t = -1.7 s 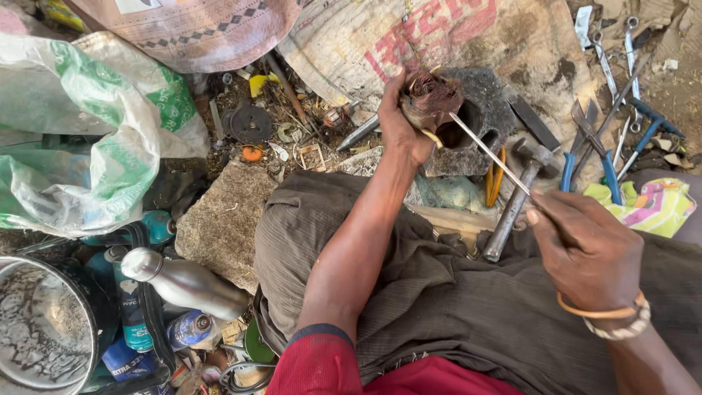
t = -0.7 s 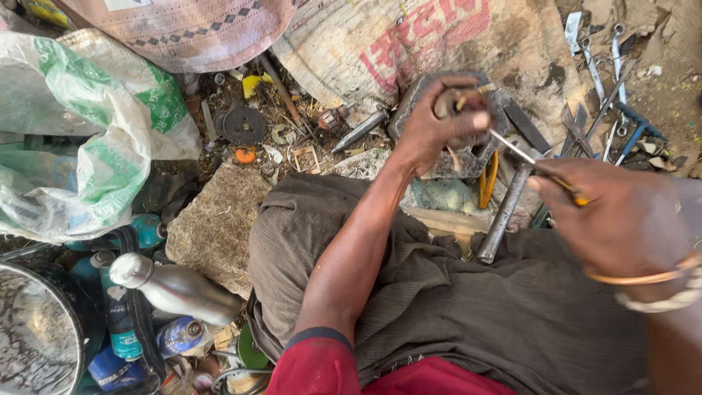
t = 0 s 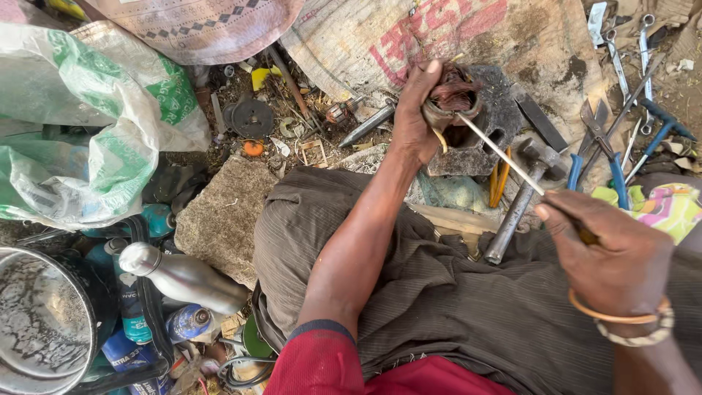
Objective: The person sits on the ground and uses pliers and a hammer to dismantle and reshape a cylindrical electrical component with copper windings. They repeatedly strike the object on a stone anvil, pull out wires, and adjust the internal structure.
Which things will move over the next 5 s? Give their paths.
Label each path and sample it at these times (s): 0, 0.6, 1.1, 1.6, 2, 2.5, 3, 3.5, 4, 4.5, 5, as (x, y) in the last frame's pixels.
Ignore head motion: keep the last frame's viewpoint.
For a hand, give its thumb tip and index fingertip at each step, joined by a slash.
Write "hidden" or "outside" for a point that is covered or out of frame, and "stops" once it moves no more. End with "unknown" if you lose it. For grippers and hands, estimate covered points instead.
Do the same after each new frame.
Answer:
cylindrical motor stator with copper windings: (451, 97) (426, 100) (450, 92) (467, 108) (421, 94) (446, 81) (482, 119) (450, 107) (418, 94) (444, 119) (383, 85)
orange-handled flat screwdriver: (529, 181) (462, 171) (508, 155) (575, 118) (476, 152) (434, 156) (550, 157) (539, 132) (451, 155) (561, 163) (463, 192)
left hand: (431, 71)/(438, 67) (405, 74)/(407, 80) (461, 79)/(455, 60) (457, 86)/(476, 64) (398, 82)/(407, 62) (409, 55)/(434, 44) (493, 156)/(497, 90) (434, 88)/(440, 73) (386, 81)/(409, 67) (456, 108)/(458, 88) (359, 65)/(369, 54)
right hand: (542, 209)/(550, 196) (471, 187)/(477, 173) (548, 178)/(550, 166) (598, 126)/(588, 112) (489, 170)/(492, 150) (436, 183)/(448, 163) (582, 179)/(570, 169) (543, 172)/(536, 160) (452, 180)/(458, 164) (520, 188)/(519, 175) (484, 186)/(485, 184)

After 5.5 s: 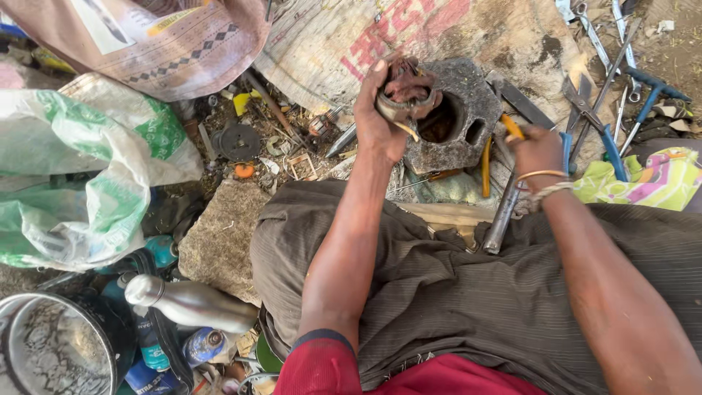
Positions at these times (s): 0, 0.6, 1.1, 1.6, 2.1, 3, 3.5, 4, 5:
cylindrical motor stator with copper windings: (407, 92) (411, 94) (422, 100) (431, 100) (435, 109) (434, 104) (431, 105) (423, 102) (443, 113)
yellow-handled pliers: (499, 137) (511, 153) (459, 182) (468, 179) (461, 187) (460, 183) (463, 182) (463, 182) (484, 186)
left hand: (378, 70)/(398, 61) (379, 68)/(405, 59) (405, 74)/(421, 66) (421, 85)/(423, 71) (415, 89)/(425, 78) (413, 81)/(417, 76) (411, 80)/(417, 78) (415, 78)/(416, 69) (445, 99)/(442, 85)
right hand: (507, 140)/(510, 133) (514, 191)/(505, 139) (477, 206)/(456, 194) (483, 186)/(459, 185) (465, 192)/(444, 206) (436, 203)/(444, 199) (442, 199)/(453, 193) (468, 191)/(449, 185) (452, 199)/(471, 194)

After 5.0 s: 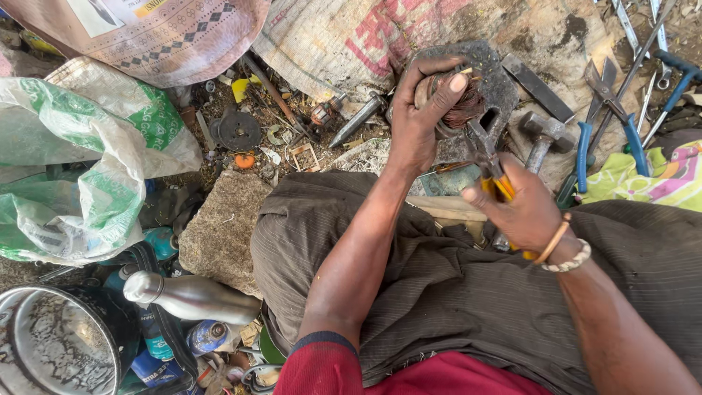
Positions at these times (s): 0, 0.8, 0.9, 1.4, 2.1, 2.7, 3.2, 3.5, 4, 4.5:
cylindrical motor stator with copper windings: (454, 102) (472, 113) (456, 102) (422, 77) (503, 117) (514, 122) (388, 72) (422, 79) (434, 83) (425, 78)
orange-handled flat screwdriver: (434, 171) (434, 171) (434, 171) (434, 171) hidden hidden hidden hidden hidden (579, 154)
yellow-handled pliers: (496, 181) (470, 213) (476, 205) (511, 160) (536, 135) (529, 160) (462, 172) (431, 183) stops
left hand: (457, 87)/(454, 71) (445, 97)/(470, 85) (432, 82)/(464, 77) (410, 63)/(404, 48) (516, 148)/(500, 64) (499, 117)/(495, 80) (366, 65)/(382, 40) (392, 65)/(410, 38) (388, 54)/(436, 42) (396, 53)/(423, 37)
right hand: (460, 192)/(481, 187) (454, 229)/(452, 222) (493, 227)/(453, 200) (517, 161)/(495, 142) (540, 131)/(531, 102) (549, 123)/(516, 109) (443, 174)/(450, 146) (450, 183)/(446, 173) (463, 190)/(454, 170) (595, 178)/(602, 154)

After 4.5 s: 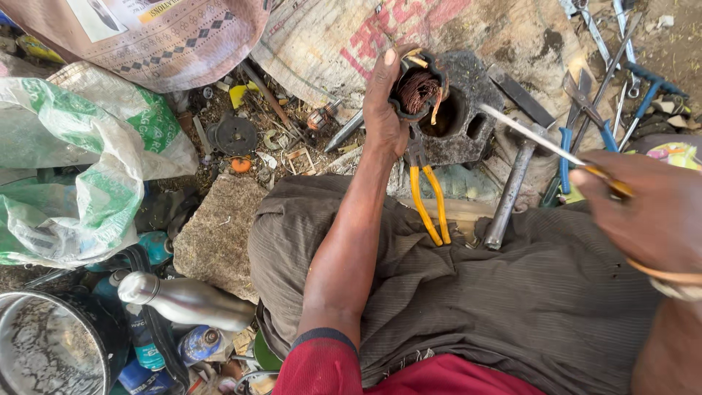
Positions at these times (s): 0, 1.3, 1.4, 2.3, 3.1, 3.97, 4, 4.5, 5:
cylindrical motor stator with copper windings: (416, 86) (403, 92) (385, 89) (423, 100) (408, 90) (404, 84) (404, 85) (419, 93) (422, 98)
orange-handled flat screwdriver: (562, 154) (486, 152) (506, 167) hidden (446, 170) (446, 170) (446, 170) hidden hidden
blue-handled metal snips: (584, 110) (584, 110) (584, 110) (579, 118) (538, 129) (475, 154) (475, 155) (475, 154) (468, 161)
left hand: (388, 62)/(413, 49) (364, 75)/(391, 65) (346, 67)/(365, 57) (389, 71)/(431, 72) (375, 61)/(403, 61) (375, 62)/(396, 49) (374, 62)/(396, 49) (411, 79)/(412, 57) (404, 75)/(416, 60)
right hand: (578, 177)/(582, 156) (498, 181)/(498, 161) (516, 188)/(518, 171) (576, 155)/(613, 130) (549, 202)/(515, 183) (484, 199)/(467, 185) (485, 199)/(467, 183) (478, 189)/(474, 152) (456, 196)/(457, 173)

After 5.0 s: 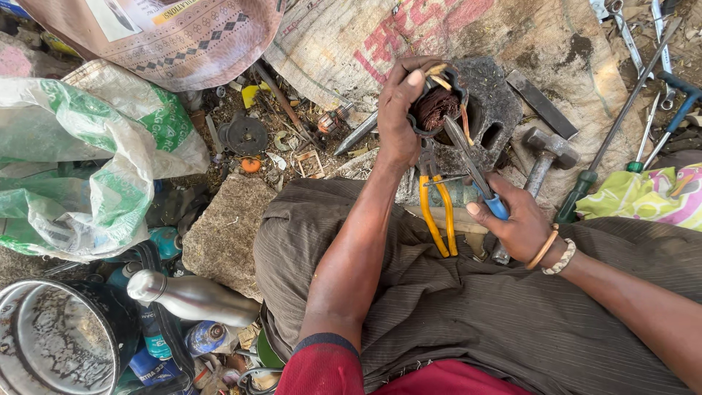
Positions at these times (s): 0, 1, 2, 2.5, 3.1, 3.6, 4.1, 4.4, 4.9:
cylindrical motor stator with copper windings: (437, 103) (411, 91) (432, 100) (478, 94) (473, 129) (413, 69) (408, 75) (430, 82) (475, 125)
orange-handled flat screwdriver: hidden hidden hidden (529, 113) (540, 154) (567, 105) (488, 156) (491, 148) (567, 149)
blue-handled metal snips: (478, 176) (617, 80) (605, 131) stops
left hand: (418, 80)/(432, 63) (372, 71)/(395, 66) (387, 68)/(440, 49) (503, 112)/(465, 50) (445, 97)/(472, 96) (369, 68)/(403, 49) (365, 62)/(400, 46) (425, 72)/(411, 51) (486, 148)/(489, 106)
right hand: (466, 205)/(469, 181) (597, 125)/(653, 82) (481, 178)/(481, 173) (530, 109)/(526, 116) (550, 110)/(530, 125) (556, 156)/(561, 113) (505, 191)/(502, 167) (493, 159)/(491, 134) (577, 160)/(576, 153)

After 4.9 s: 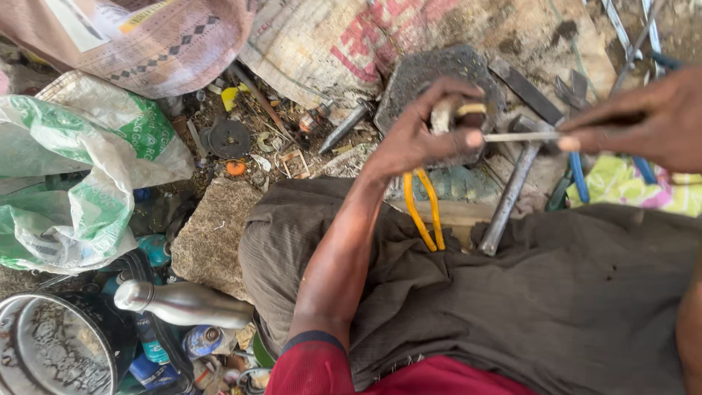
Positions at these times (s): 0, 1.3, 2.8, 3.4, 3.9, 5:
cylindrical motor stator with copper windings: (458, 116) (410, 75) (402, 81) (401, 71) (413, 77) (396, 85)
orange-handled flat screwdriver: (554, 136) (493, 126) (543, 87) stops
yellow-handled pliers: (419, 190) (419, 190) (429, 181) (448, 151) (464, 142) (457, 159)
left hand: (470, 140)/(472, 96) (414, 73)/(393, 48) (365, 59)/(385, 47) (370, 57)/(380, 43) (407, 68)/(400, 53) (359, 77)/(361, 56)
right hand: (564, 147)/(564, 140) (505, 145)/(503, 127) (423, 213)/(435, 163) (457, 174)/(453, 142) (462, 151)/(466, 132) (468, 170)/(447, 186)

